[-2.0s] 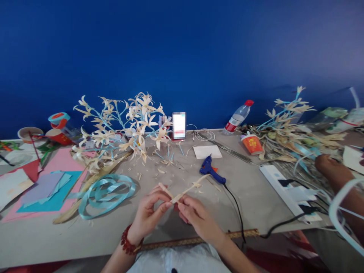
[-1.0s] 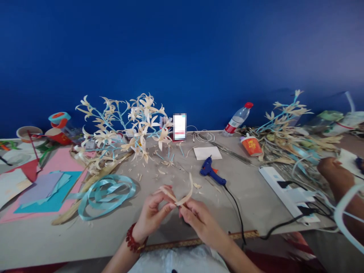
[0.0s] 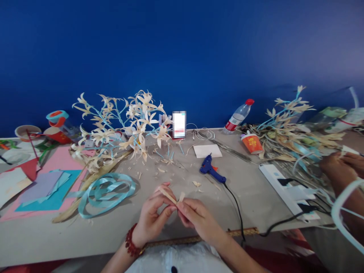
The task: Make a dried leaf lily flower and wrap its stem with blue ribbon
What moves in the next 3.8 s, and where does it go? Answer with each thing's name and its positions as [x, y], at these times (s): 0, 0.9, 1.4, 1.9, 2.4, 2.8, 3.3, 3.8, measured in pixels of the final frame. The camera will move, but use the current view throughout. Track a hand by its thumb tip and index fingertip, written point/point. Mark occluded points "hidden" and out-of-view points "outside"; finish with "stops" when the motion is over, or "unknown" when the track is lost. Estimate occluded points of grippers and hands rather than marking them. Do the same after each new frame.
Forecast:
pale dried leaf strip: [180, 200] [175, 210] [174, 205] [174, 206] [175, 208] [180, 194] [174, 207] [184, 205]
thin wooden stick: [171, 199] [171, 198] [169, 200] [175, 196] [169, 197] [172, 195] [175, 197] [211, 204]
left hand: [175, 206]/[178, 210] [172, 209]/[174, 212] [171, 209]/[173, 212] [168, 205]/[168, 210] [173, 207]/[173, 210] [172, 210]/[172, 201] [167, 207]/[168, 209] [162, 206]/[163, 208]
right hand: [179, 201]/[184, 220] [178, 202]/[187, 222] [175, 204]/[182, 224] [182, 201]/[190, 220] [180, 203]/[187, 223] [180, 201]/[187, 220] [184, 203]/[194, 223] [216, 197]/[222, 220]

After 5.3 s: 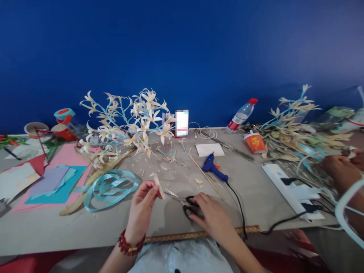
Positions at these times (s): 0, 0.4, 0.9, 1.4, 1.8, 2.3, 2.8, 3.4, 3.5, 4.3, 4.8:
black-handled scissors: [183, 202] [186, 201] [179, 207] [179, 207] [182, 207] [181, 215] [183, 219] [184, 218] [185, 217] [182, 208] [180, 206]
left hand: [157, 186]/[157, 187] [154, 187]/[153, 188] [162, 184]/[160, 187] [163, 185]/[161, 188] [163, 186]/[161, 188] [160, 186]/[157, 188] [163, 189]/[159, 193] [164, 191]/[159, 195] [164, 191]/[159, 195] [161, 186]/[160, 190] [165, 185]/[165, 189]
right hand: [193, 212]/[192, 205] [191, 210]/[194, 209] [180, 229]/[185, 216] [179, 224]/[185, 218] [181, 218]/[188, 218] [187, 235]/[190, 225] [189, 239]/[195, 227] [188, 233]/[199, 224] [188, 233]/[199, 223] [187, 224]/[185, 217] [184, 221]/[184, 216]

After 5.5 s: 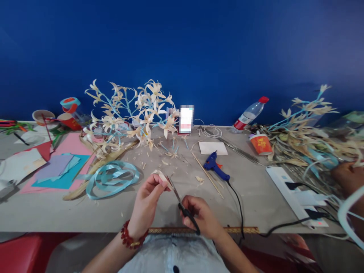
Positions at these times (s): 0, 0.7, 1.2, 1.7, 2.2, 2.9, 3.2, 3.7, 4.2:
left hand: [166, 181]/[165, 186] [167, 181]/[165, 187] [166, 182]/[164, 186] [166, 185]/[167, 188] [167, 188]/[168, 192] [167, 187]/[166, 194] [167, 187]/[166, 195] [166, 188]/[164, 195] [165, 190]/[163, 198]

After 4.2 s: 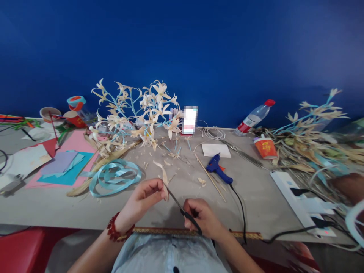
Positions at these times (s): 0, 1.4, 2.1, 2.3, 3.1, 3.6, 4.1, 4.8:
pale dried leaf strip: [164, 177] [170, 191] [166, 182] [167, 183] [166, 184] [166, 185] [167, 189] [167, 189]
black-handled scissors: [183, 210] [189, 182] [182, 203] [182, 203] [182, 204] stops
left hand: [167, 191]/[165, 198] [173, 191]/[170, 186] [169, 182]/[167, 186] [170, 183]/[168, 188] [168, 184]/[166, 188] [169, 185]/[165, 189] [171, 191]/[165, 196] [171, 191]/[165, 196]
right hand: [181, 223]/[192, 220] [175, 193]/[181, 186] [182, 218]/[185, 211] [180, 219]/[185, 212] [178, 221]/[188, 214] [180, 219]/[190, 213] [178, 224]/[191, 213] [178, 219]/[194, 212]

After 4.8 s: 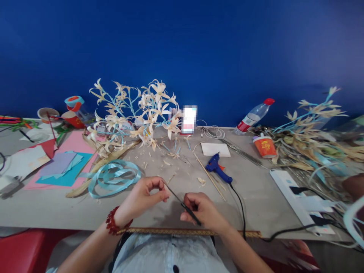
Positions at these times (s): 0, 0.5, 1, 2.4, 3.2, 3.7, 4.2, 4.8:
pale dried leaf strip: [166, 190] [171, 191] [171, 194] [174, 190] [175, 193] [177, 195] [178, 195] [179, 189]
black-handled scissors: [184, 205] [193, 198] [194, 197] [192, 200] stops
left hand: [170, 191]/[165, 197] [170, 187]/[169, 193] [170, 188]/[171, 195] [170, 191]/[174, 194] [172, 192]/[176, 197] [173, 192]/[177, 197] [174, 192]/[177, 198] [168, 187]/[172, 195]
right hand: [178, 219]/[193, 212] [198, 206]/[201, 202] [202, 204]/[203, 195] [178, 190]/[176, 194] [180, 193]/[180, 199] [181, 193]/[181, 199] [182, 193]/[182, 198] [188, 193]/[187, 198]

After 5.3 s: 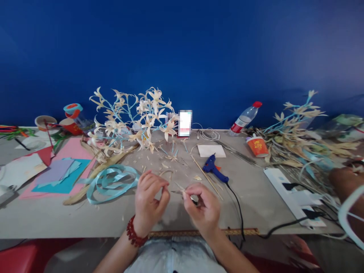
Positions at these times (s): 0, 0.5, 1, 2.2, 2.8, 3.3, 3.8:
pale dried leaf strip: [180, 188] [177, 192] [176, 191] [176, 191] [175, 192] stops
left hand: [166, 188]/[173, 190] [173, 194]/[178, 198] [171, 193]/[175, 199] [171, 192]/[176, 197] [170, 193]/[175, 199] [169, 192]/[174, 198] [168, 191]/[172, 197]
right hand: [186, 192]/[186, 197] [181, 193]/[179, 196] [184, 192]/[181, 190] [181, 191]/[179, 193] [178, 190]/[177, 195] stops

